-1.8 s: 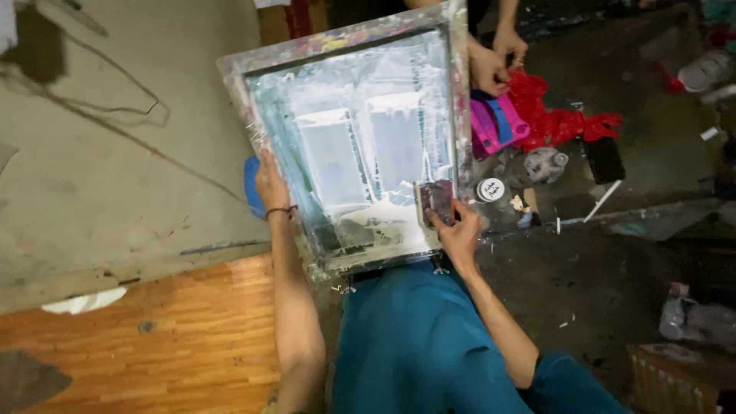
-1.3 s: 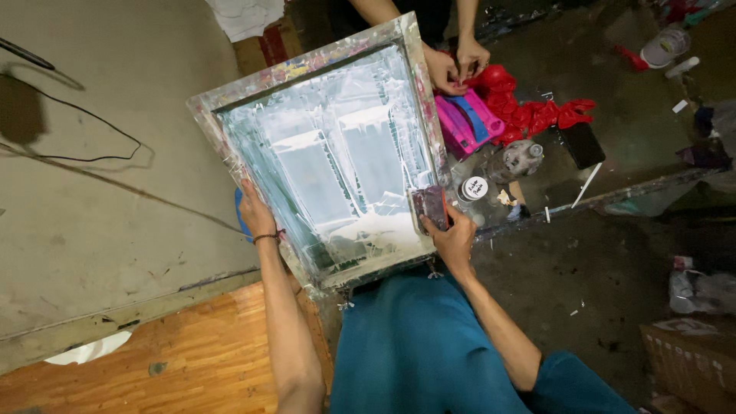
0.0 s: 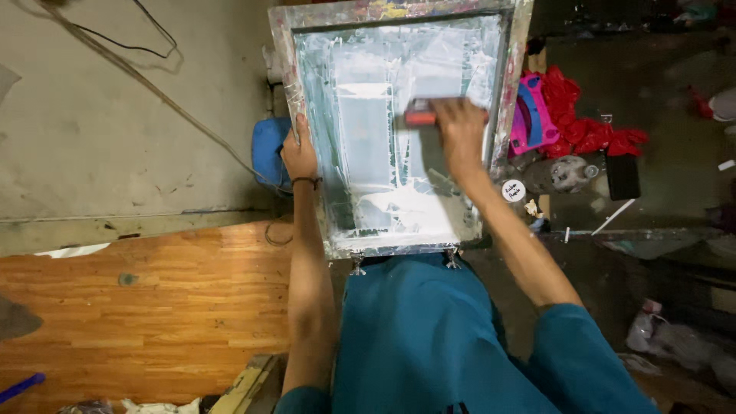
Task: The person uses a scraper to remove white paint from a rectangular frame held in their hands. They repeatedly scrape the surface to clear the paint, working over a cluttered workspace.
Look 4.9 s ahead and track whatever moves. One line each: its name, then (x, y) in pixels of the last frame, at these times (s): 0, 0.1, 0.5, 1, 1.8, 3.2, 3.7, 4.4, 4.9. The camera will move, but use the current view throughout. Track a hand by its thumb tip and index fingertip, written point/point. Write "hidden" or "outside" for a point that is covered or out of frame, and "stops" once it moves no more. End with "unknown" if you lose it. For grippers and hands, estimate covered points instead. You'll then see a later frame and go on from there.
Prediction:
squeegee scraper with red-edged handle: (437, 113) (434, 153) (434, 95) (424, 178) (370, 177) (433, 225) (459, 210) (464, 201) (470, 203)
left hand: (300, 116)/(305, 119) (301, 116)/(307, 122) (309, 120)/(308, 119) (315, 126)/(313, 140) (304, 116)/(313, 131) (302, 119)/(308, 124) (293, 114)/(294, 121) stops
right hand: (440, 113)/(433, 103) (431, 157)/(424, 147) (434, 95)/(426, 90) (428, 177)/(417, 172) (371, 179)/(363, 172) (429, 234)/(437, 220) (452, 216)/(463, 208) (455, 207)/(467, 199) (461, 208)/(472, 201)

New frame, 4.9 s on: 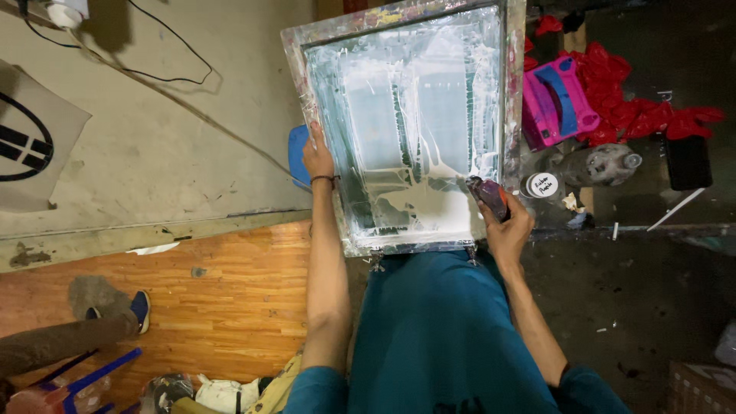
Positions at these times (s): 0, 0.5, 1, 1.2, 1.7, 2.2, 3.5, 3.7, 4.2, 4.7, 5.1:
squeegee scraper with red-edged handle: (490, 198) (500, 202) (509, 211) (494, 210) (447, 211) (416, 190) (411, 214) (416, 206) (463, 201) (456, 161) (452, 78)
left hand: (313, 122)/(318, 127) (313, 124)/(316, 126) (316, 126)/(322, 122) (319, 126)/(333, 131) (324, 127)/(337, 130) (324, 126)/(329, 128) (327, 125)/(340, 125) (327, 124)/(340, 133) (322, 121)/(333, 127) stops
right hand: (481, 203)/(491, 195) (488, 209)/(500, 203) (496, 217)/(514, 214) (482, 218)/(506, 202) (438, 212)/(457, 206) (409, 194)/(422, 179) (418, 222)/(410, 209) (428, 218)/(419, 196) (468, 212)/(468, 193) (453, 160)/(447, 157) (465, 83)/(444, 74)

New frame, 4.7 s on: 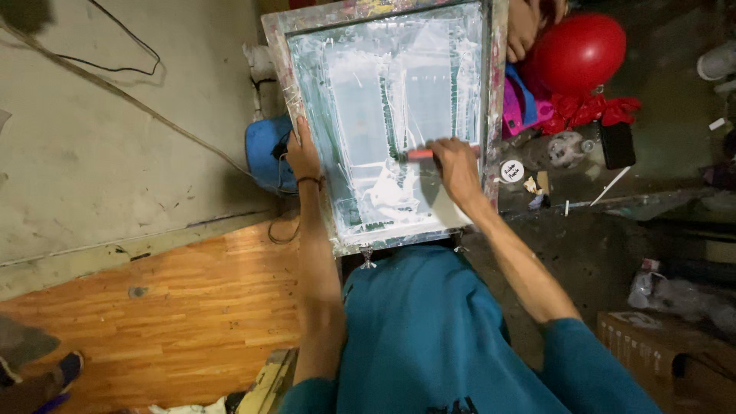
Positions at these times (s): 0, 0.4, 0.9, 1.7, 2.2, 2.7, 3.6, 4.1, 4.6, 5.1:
squeegee scraper with red-edged handle: (437, 154) (438, 73) (421, 94) (387, 199) (364, 121) (357, 82) (428, 206) (469, 195) (486, 191) (488, 188)
left hand: (300, 118)/(306, 123) (299, 122)/(302, 120) (310, 123)/(320, 137) (303, 117)/(307, 123) (300, 130)/(308, 138) (307, 117)/(314, 129) (296, 120)/(302, 127) (291, 120)/(295, 129) (287, 122)/(290, 126) (282, 125)/(289, 134)
right hand: (435, 153)/(427, 151) (450, 78)/(431, 69) (422, 92)/(413, 88) (388, 207)/(381, 198) (363, 124)/(357, 122) (360, 86)/(356, 89) (431, 219)/(431, 200) (464, 202)/(473, 192) (476, 197)/(488, 194) (478, 193)/(491, 192)

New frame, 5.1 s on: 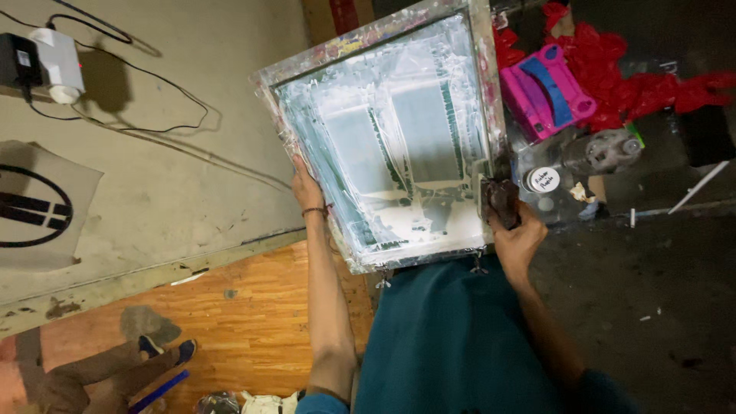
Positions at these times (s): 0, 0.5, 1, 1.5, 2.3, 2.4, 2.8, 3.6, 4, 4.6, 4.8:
rectangular screen-printing frame: (391, 140) (387, 142) (390, 151) (393, 149) (397, 150) (398, 147) (402, 147) (398, 145) (405, 146) stops
squeegee scraper with red-edged handle: (499, 201) (496, 205) (491, 201) (470, 210) (458, 217) (454, 220) (436, 157) (427, 123) (458, 189) (440, 147) (451, 143)
left hand: (294, 157)/(309, 161) (292, 157)/(304, 158) (301, 154)/(319, 178) (305, 152)/(318, 152) (302, 157)/(319, 158) (302, 156)/(320, 156) (303, 161)/(318, 159) (303, 158)/(313, 151) (312, 156)/(321, 153) stops
right hand: (487, 206)/(504, 204) (485, 213)/(502, 211) (482, 212)/(504, 191) (465, 217)/(477, 208) (464, 231)/(457, 210) (460, 230)/(450, 213) (430, 154)/(433, 160) (425, 123)/(417, 119) (456, 194)/(447, 187) (448, 161)/(435, 140) (460, 159)/(447, 134)

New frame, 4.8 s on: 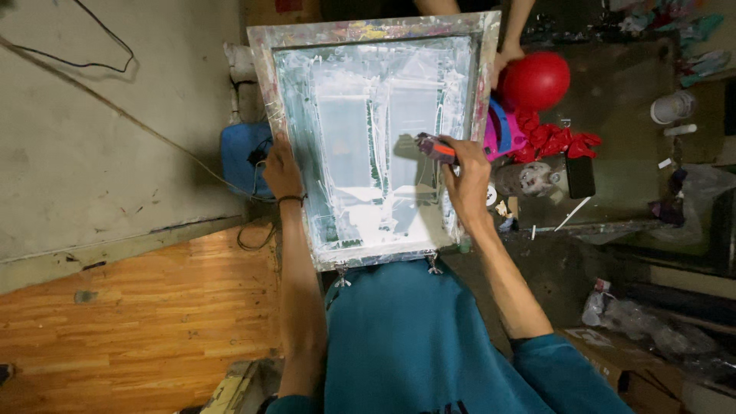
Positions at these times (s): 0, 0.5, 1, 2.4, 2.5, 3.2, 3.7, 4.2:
rectangular screen-printing frame: (377, 145) (382, 144) (383, 141) (389, 137) (392, 138) (376, 155) (384, 144) (384, 140)
squeegee scraper with red-edged handle: (440, 149) (443, 124) (437, 123) (359, 162) (350, 130) (346, 120) (367, 208) (420, 226)
left hand: (282, 137)/(285, 139) (281, 141)/(289, 146) (277, 142)/(287, 142) (284, 131)/(294, 143) (285, 134)/(293, 146) (293, 133)/(302, 152) (285, 129)/(293, 140) (277, 145)/(277, 137)
right hand: (444, 166)/(441, 141) (448, 139)/(443, 114) (441, 137)/(432, 110) (357, 168)/(352, 168) (346, 135)/(343, 133) (348, 119)/(340, 119) (374, 221)/(365, 202) (421, 238)/(422, 219)

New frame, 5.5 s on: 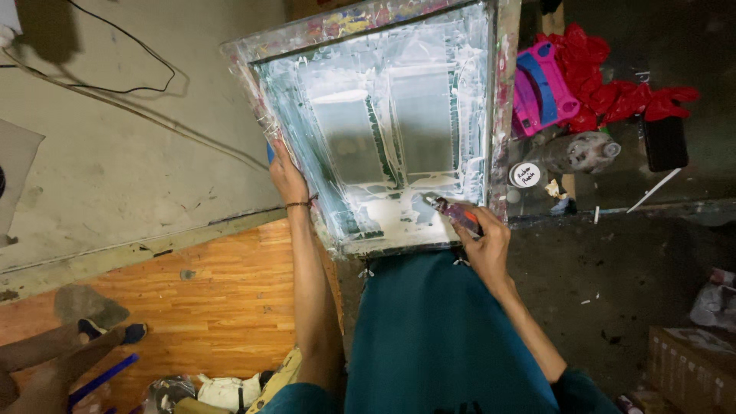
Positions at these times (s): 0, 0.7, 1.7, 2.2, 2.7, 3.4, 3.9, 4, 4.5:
rectangular screen-printing frame: (389, 131) (387, 137) (394, 152) (401, 153) (397, 156) (391, 156) (395, 151) (395, 147) (380, 140)
squeegee scraper with red-edged handle: (458, 215) (481, 209) (388, 216) (429, 219) (450, 222) (449, 206) (406, 205) (415, 208) (457, 214)
left hand: (276, 144)/(297, 145) (296, 145)/(287, 133) (290, 149)/(305, 161) (297, 144)/(309, 149) (298, 145)/(311, 154) (293, 143)/(311, 149) (296, 143)/(311, 147) (294, 141)/(313, 148) (286, 140)/(304, 142)
right hand: (453, 223)/(460, 212) (466, 216)/(475, 216) (402, 225)/(389, 210) (438, 230)/(421, 214) (461, 233)/(440, 214) (457, 211)/(440, 193) (417, 216)/(400, 198) (423, 222)/(410, 197) (459, 227)/(459, 207)

